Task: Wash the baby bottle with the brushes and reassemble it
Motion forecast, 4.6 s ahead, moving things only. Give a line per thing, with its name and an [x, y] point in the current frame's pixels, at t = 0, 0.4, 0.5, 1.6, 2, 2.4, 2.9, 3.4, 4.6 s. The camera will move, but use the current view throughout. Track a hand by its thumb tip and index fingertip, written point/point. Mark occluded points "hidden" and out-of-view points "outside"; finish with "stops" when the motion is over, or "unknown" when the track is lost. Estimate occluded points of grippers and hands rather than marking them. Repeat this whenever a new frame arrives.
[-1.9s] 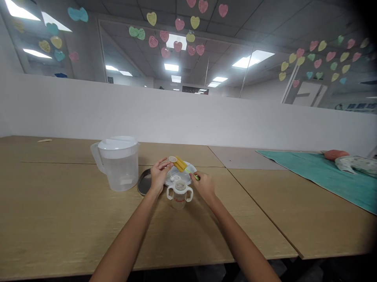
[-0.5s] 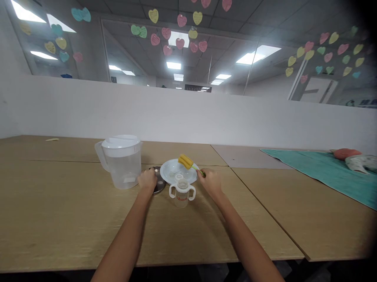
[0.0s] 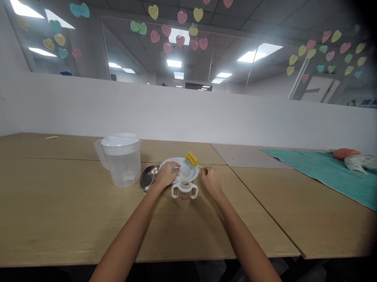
yellow sponge brush with green handle: [196, 163] [195, 164] [196, 162] [179, 170] [177, 175] [176, 176] [181, 168] [177, 174] [186, 161]
clear bottle cap: [176, 169] [183, 168] [180, 166] [164, 174] [163, 172] [169, 173] [171, 163] [164, 175] [152, 161]
left hand: [178, 170]/[182, 168] [187, 172]/[187, 168] [183, 169]/[185, 162] [171, 175]/[160, 160] [166, 175]/[168, 171] [172, 180]/[182, 179] [167, 174]/[170, 161] [161, 169]/[167, 171] [155, 164]/[148, 155]
right hand: [203, 170]/[203, 172] [203, 170]/[202, 172] [203, 169]/[202, 172] [185, 176]/[187, 180] [186, 176]/[193, 179] [184, 180]/[188, 178] [192, 173]/[191, 173] [195, 175]/[189, 171] [200, 171]/[195, 165]

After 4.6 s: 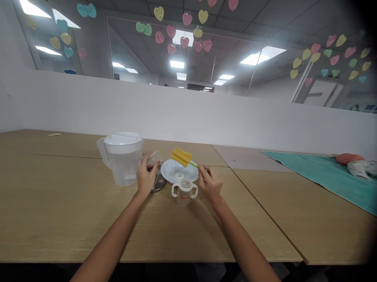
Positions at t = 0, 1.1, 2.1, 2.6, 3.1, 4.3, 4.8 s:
yellow sponge brush with green handle: [188, 161] [189, 159] [186, 166] [191, 162] [192, 162] [187, 163] [184, 171]
clear bottle cap: [154, 160] hidden [174, 169] [154, 171] hidden [153, 170] [153, 170]
white screw collar ring: [179, 176] [179, 176] [179, 176] [179, 176] [179, 176] [174, 168] [170, 169]
left hand: [157, 162]/[150, 153] [169, 168]/[172, 166] [170, 168]/[168, 161] [154, 168]/[155, 167] [158, 169]/[164, 160] [169, 177]/[172, 172] [168, 176]/[167, 167]
right hand: [201, 171]/[197, 165] [201, 169]/[199, 165] [199, 172]/[195, 169] [203, 170]/[200, 168] [203, 170]/[200, 168] [200, 171]/[196, 168] [199, 177]/[195, 174]

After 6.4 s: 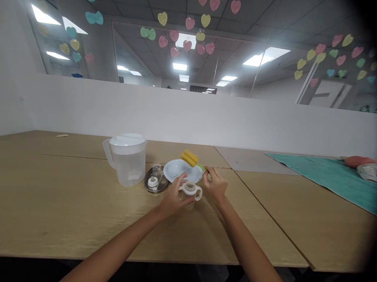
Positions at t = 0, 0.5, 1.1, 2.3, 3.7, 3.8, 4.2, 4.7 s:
yellow sponge brush with green handle: [195, 161] [198, 159] [184, 168] [220, 153] [203, 189] stops
baby bottle with white handles: [190, 195] [189, 199] [163, 168] [171, 165] [190, 195] stops
thin wire straw brush: hidden hidden hidden [185, 171] [185, 171] [185, 171] [183, 173] [195, 153]
left hand: [195, 200]/[187, 174] [196, 207]/[192, 183] [169, 171]/[165, 158] [172, 165]/[178, 157] [161, 173]/[161, 174] [160, 176]/[160, 177] [163, 180]/[162, 183] [161, 171]/[160, 175]
right hand: [208, 172]/[204, 168] [211, 170]/[208, 167] [202, 175]/[199, 174] [229, 166]/[229, 169] [198, 166]/[198, 170] [191, 165]/[189, 166] [186, 170]/[184, 172] [194, 154]/[193, 153]

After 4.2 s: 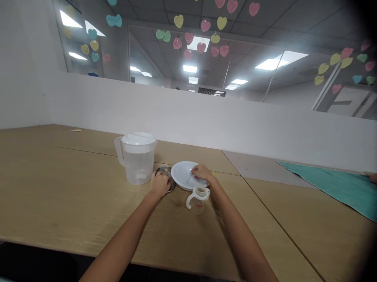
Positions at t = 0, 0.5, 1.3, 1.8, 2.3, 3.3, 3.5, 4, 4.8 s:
thin wire straw brush: [191, 175] [206, 156] [207, 150] [197, 149] [189, 154] stops
left hand: [170, 181]/[169, 184] [169, 171]/[167, 176] [185, 177]/[186, 175] stops
right hand: [193, 173]/[192, 174] [204, 157]/[202, 155] [205, 151]/[202, 150] [191, 155]/[189, 157] [187, 161]/[182, 162] stops

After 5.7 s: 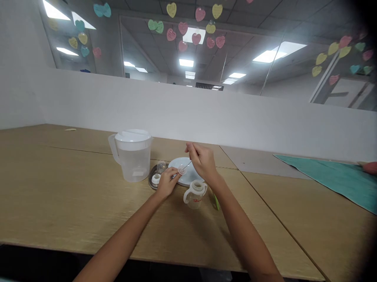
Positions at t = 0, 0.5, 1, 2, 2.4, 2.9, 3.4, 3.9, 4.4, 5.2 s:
clear nipple with straw: [180, 172] [181, 173] [177, 171] [173, 164] [172, 165] [173, 166] [178, 170] [181, 175] stops
thin wire straw brush: [188, 163] [186, 166] hidden hidden hidden hidden [184, 155] [201, 160] [197, 168] [187, 172]
left hand: [182, 173]/[184, 174] [183, 174]/[185, 176] [181, 172]/[183, 175] [177, 167]/[178, 170] [176, 168]/[178, 172] [177, 169]/[178, 173] [181, 172]/[181, 172] [183, 177]/[183, 180] [184, 176]/[184, 179] [169, 168]/[170, 168]
right hand: [188, 145]/[184, 151] [186, 150]/[186, 163] [175, 158]/[177, 168] [173, 161]/[174, 159] [174, 161]/[175, 162] [175, 161]/[176, 162] [187, 146]/[187, 150] [209, 150]/[207, 151] [205, 160]/[204, 158] [190, 174]/[191, 175]

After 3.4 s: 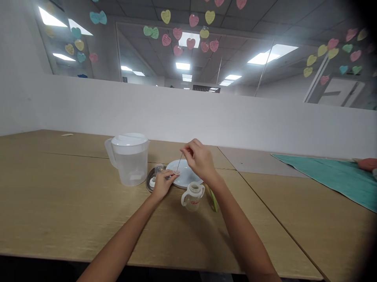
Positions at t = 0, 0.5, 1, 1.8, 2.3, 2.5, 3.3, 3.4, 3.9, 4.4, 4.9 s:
clear nipple with straw: [176, 173] [179, 178] [179, 178] [180, 178] [182, 176] [184, 163] [189, 162] [190, 160] [192, 173] [189, 170] [181, 165]
white screw collar ring: [153, 183] [153, 183] [153, 183] hidden hidden hidden hidden hidden [161, 173] [170, 170] [177, 166]
thin wire straw brush: [180, 158] [198, 162] [194, 170] [185, 174] [184, 175] [184, 175] [182, 175] [182, 175] [182, 175] hidden hidden
left hand: [178, 175]/[179, 175] [181, 180]/[181, 182] [181, 178]/[182, 182] [166, 171]/[167, 171] [156, 173]/[161, 173] [156, 176]/[162, 174] [157, 178]/[163, 176] [158, 176]/[163, 175] [158, 170]/[164, 166] [168, 172]/[169, 166] [172, 173]/[173, 167]
right hand: [183, 149]/[184, 152] [206, 151]/[204, 153] [202, 162]/[202, 159] [188, 176]/[189, 177] [179, 173]/[179, 176] [185, 153]/[182, 157] [189, 161]/[188, 167] [191, 159]/[188, 164] [192, 180]/[193, 178] [182, 174]/[185, 169] [177, 177]/[176, 163]

